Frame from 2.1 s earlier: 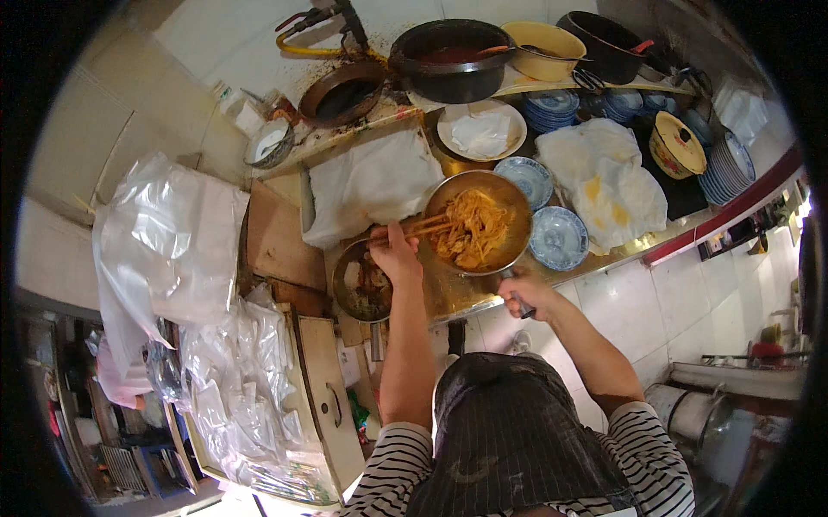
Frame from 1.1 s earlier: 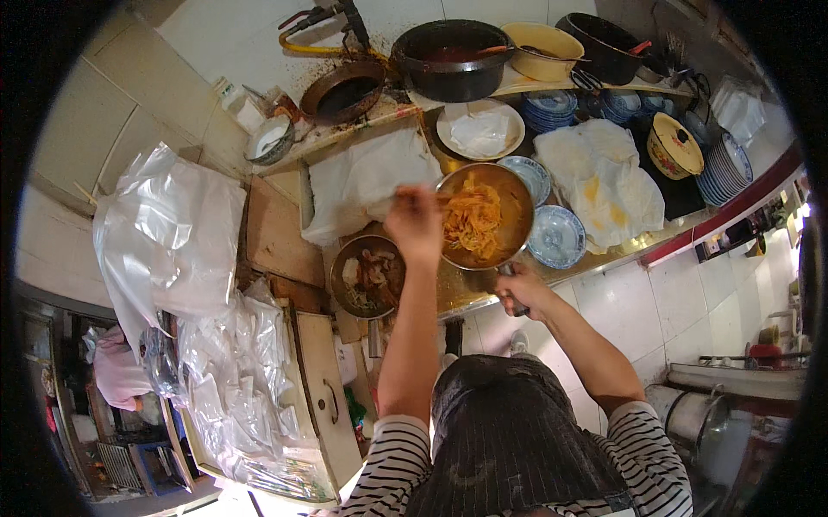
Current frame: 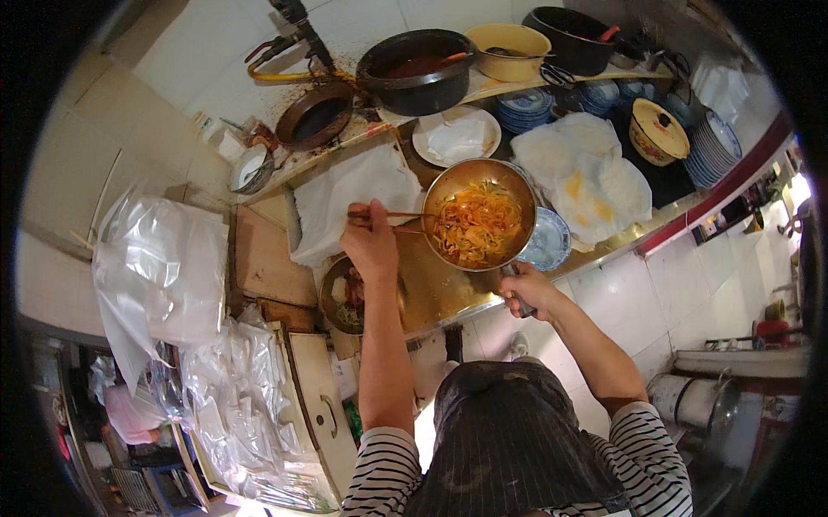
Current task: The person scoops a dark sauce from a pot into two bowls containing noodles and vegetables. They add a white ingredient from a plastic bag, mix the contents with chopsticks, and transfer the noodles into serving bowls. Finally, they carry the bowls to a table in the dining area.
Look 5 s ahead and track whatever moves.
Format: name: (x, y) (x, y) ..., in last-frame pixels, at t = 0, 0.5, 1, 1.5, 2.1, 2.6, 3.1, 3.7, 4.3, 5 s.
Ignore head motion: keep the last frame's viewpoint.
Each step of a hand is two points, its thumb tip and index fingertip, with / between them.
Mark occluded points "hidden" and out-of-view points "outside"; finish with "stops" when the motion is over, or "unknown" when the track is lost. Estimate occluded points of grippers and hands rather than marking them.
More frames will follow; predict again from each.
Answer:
steel mixing pan with handle: (479, 215) (476, 216) (497, 208) (510, 212) (556, 205) (565, 200) (568, 195) (569, 197) (570, 189) (560, 205)
pair of wooden chopsticks: (393, 221) (432, 236) (425, 212) (459, 220) (501, 218) (518, 219) (539, 213) (532, 227) (507, 225) (555, 271)
left hand: (388, 203)/(390, 212) (402, 221)/(406, 229) (409, 198)/(412, 207) (440, 210)/(442, 218) (484, 205)/(478, 211) (508, 204)/(504, 212) (541, 209)/(532, 213) (536, 228)/(530, 230) (483, 228)/(480, 228) (550, 297)/(554, 293)
right hand: (500, 286)/(500, 277) (492, 291)/(492, 278) (513, 283)/(513, 276) (514, 290)/(514, 282) (569, 274)/(579, 262) (576, 266)/(587, 256) (583, 267)/(593, 255) (588, 268)/(597, 255) (592, 259)/(594, 249) (579, 276)/(590, 262)

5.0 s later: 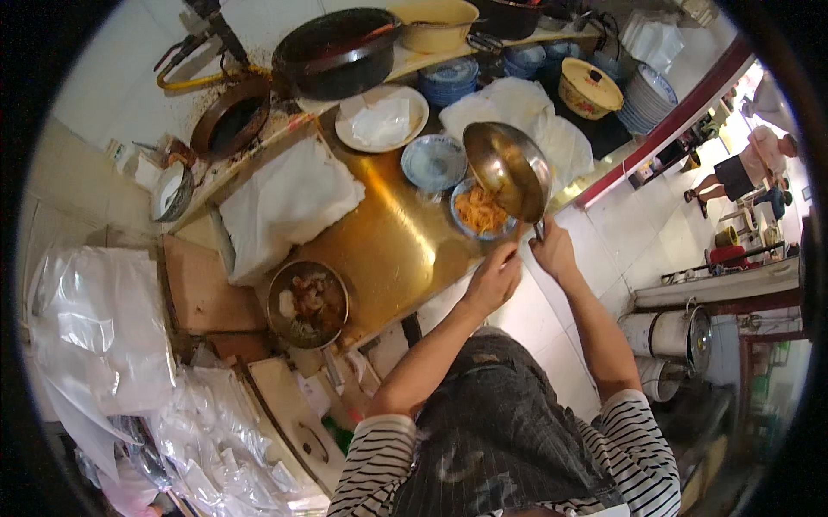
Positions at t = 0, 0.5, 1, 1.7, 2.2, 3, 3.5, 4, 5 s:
steel mixing pan with handle: (506, 171) (513, 170) (516, 157) (382, 117) stops
steel mixing pan with handle: (308, 304) (308, 304) (308, 304) (308, 304) (308, 304) (308, 304) (308, 304) (310, 298) (367, 256)
pair of wooden chopsticks: (516, 238) (522, 250) (509, 207) (371, 249) (284, 339) (385, 133) (381, 123) stops
pair of wooden chopsticks: (336, 322) (336, 322) (336, 322) (336, 322) (336, 322) (340, 323) (342, 324) (285, 301) (328, 256)
blue and white patterned bowl: (433, 163) (433, 163) (433, 163) (433, 163) (421, 184) (398, 249) (390, 252) (390, 252) hidden
left hand: (512, 266)/(515, 260) (520, 279)/(523, 271) (513, 256)/(512, 242) (382, 281)/(378, 276) (291, 364)/(290, 363) (399, 156)/(392, 139) (345, 336)/(352, 322) (275, 293)/(274, 298) (346, 253)/(344, 255)
right hand: (536, 238)/(543, 222) (543, 245)/(551, 229) (555, 230)/(558, 206) (406, 145)/(404, 152) (427, 216)/(421, 207) (427, 302)/(414, 286) (392, 339)/(383, 333) (333, 343)/(332, 344) (420, 310)/(424, 308)

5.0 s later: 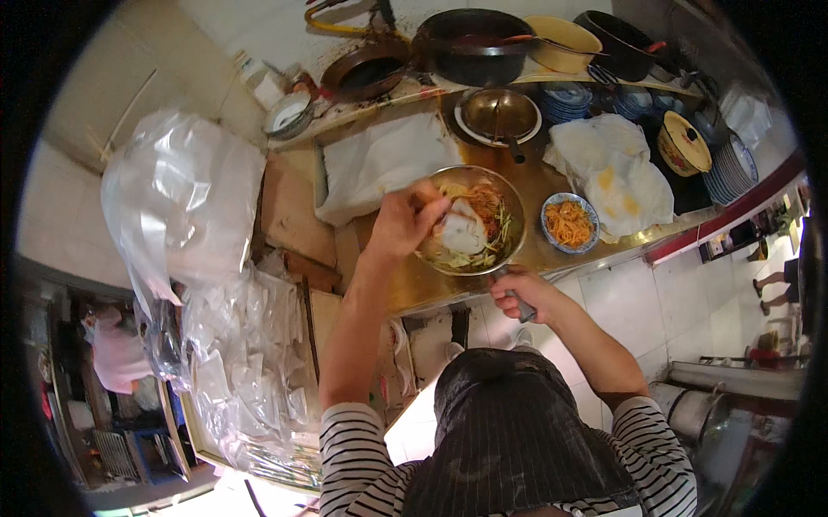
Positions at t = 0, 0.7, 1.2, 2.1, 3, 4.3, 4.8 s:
steel mixing pan with handle: (468, 220) (490, 220) (476, 218) (478, 227) (471, 226) (477, 230) (464, 244)
pair of wooden chopsticks: (437, 207) (462, 208) (465, 189) (479, 190) (483, 210) (457, 190) (466, 190)
left hand: (453, 209)/(449, 212) (469, 200)/(464, 204) (482, 180)/(473, 188) (489, 194)/(480, 201) (495, 210)/(482, 208) (469, 153)/(457, 161) (472, 166)/(461, 172)
right hand: (495, 287)/(499, 286) (501, 281)/(509, 284) (495, 285)/(503, 286) (492, 288)/(498, 287) (483, 288)/(489, 290) (498, 292)/(506, 295) (490, 302)/(502, 304)

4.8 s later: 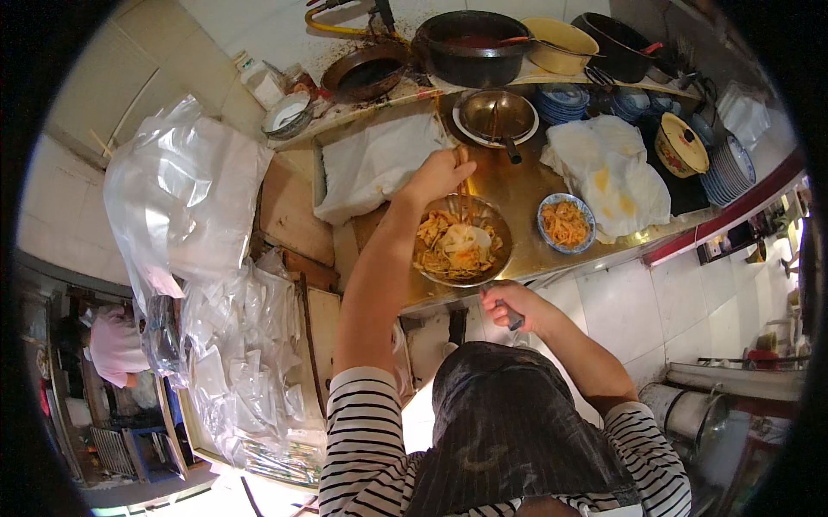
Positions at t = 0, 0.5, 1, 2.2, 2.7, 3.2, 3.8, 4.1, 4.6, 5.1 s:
steel mixing pan with handle: (461, 240) (481, 227) (479, 219) (461, 222) (465, 232) (485, 226) (492, 215) (482, 217) (467, 239) (481, 237)
pair of wooden chopsticks: (463, 187) (414, 222) (406, 213) (461, 190) (447, 191) (458, 210) (408, 180) (432, 183) (466, 171) (435, 188)
left hand: (469, 164)/(459, 170) (388, 197)/(390, 205) (402, 184)/(399, 203) (477, 200)/(467, 201) (461, 176)/(449, 186) (478, 203)/(471, 207) (429, 187)/(420, 193) (439, 174)/(433, 184) (471, 163)/(458, 170) (431, 157)/(424, 168)
right hand: (486, 299)/(498, 301) (494, 289)/(500, 291) (498, 285)/(501, 278) (488, 292)/(493, 285) (488, 296)/(494, 295) (499, 288)/(504, 287) (505, 284)/(507, 273) (497, 288)/(499, 282) (491, 303)/(497, 303) (500, 306)/(504, 299)

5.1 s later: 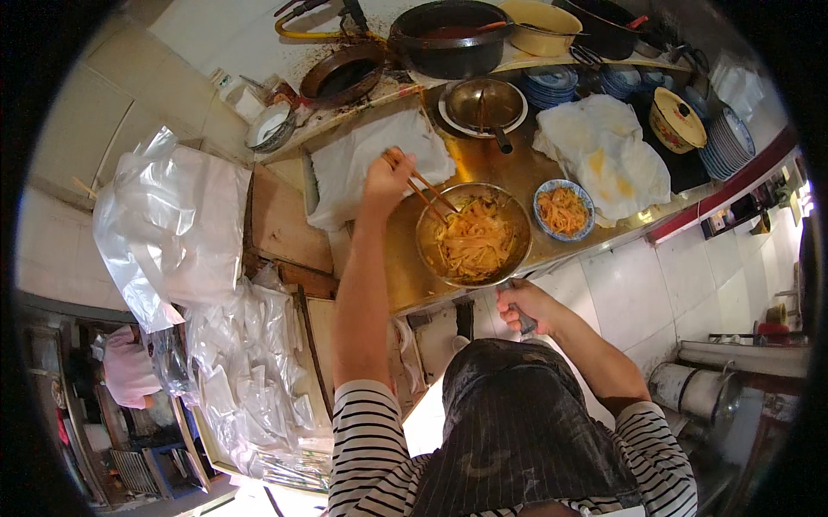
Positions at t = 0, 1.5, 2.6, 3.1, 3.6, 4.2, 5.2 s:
steel mixing pan with handle: (474, 234) (480, 205) (462, 213) (473, 209) (465, 209) (472, 202) (475, 193)
pair of wooden chopsticks: (422, 189) (410, 209) (432, 199) (404, 208) (384, 204) (385, 214) (422, 218)
left hand: (414, 157)/(409, 169) (384, 203)/(391, 212) (407, 185)/(410, 194) (387, 200)/(390, 208) (369, 198)/(372, 207) (376, 198)/(378, 204) (404, 214)/(401, 224)
right hand: (499, 303)/(502, 295) (496, 274)/(497, 262) (481, 284)/(481, 271) (490, 281)/(489, 272) (487, 280)/(484, 266) (490, 276)/(489, 264) (508, 256)/(515, 235)

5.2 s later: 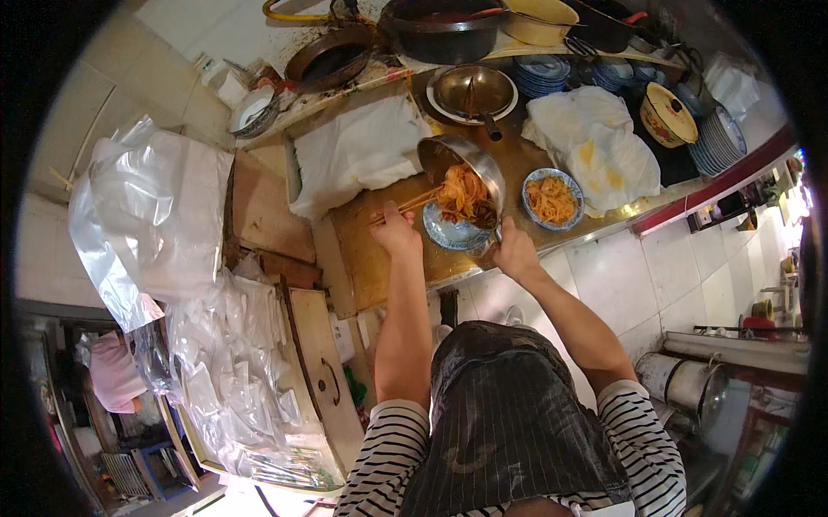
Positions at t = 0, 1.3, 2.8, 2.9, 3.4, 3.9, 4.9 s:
steel mixing pan with handle: (463, 180) (476, 167) (480, 155) (475, 156) (478, 159) (486, 154) (472, 158)
pair of wooden chopsticks: (409, 204) (407, 190) (479, 241) (487, 247) (467, 245) (482, 247) (497, 247)
left hand: (390, 200)/(387, 211) (408, 170)/(406, 180) (488, 252)/(485, 250) (485, 256)/(483, 252) (481, 263)/(477, 256) (486, 257)/(483, 254) (497, 265)/(494, 258)
right hand: (496, 244)/(504, 223) (516, 230)/(523, 210) (502, 223)/(506, 206) (502, 220)/(506, 208) (504, 225)/(506, 203) (509, 223)/(512, 210) (504, 227)/(503, 207)

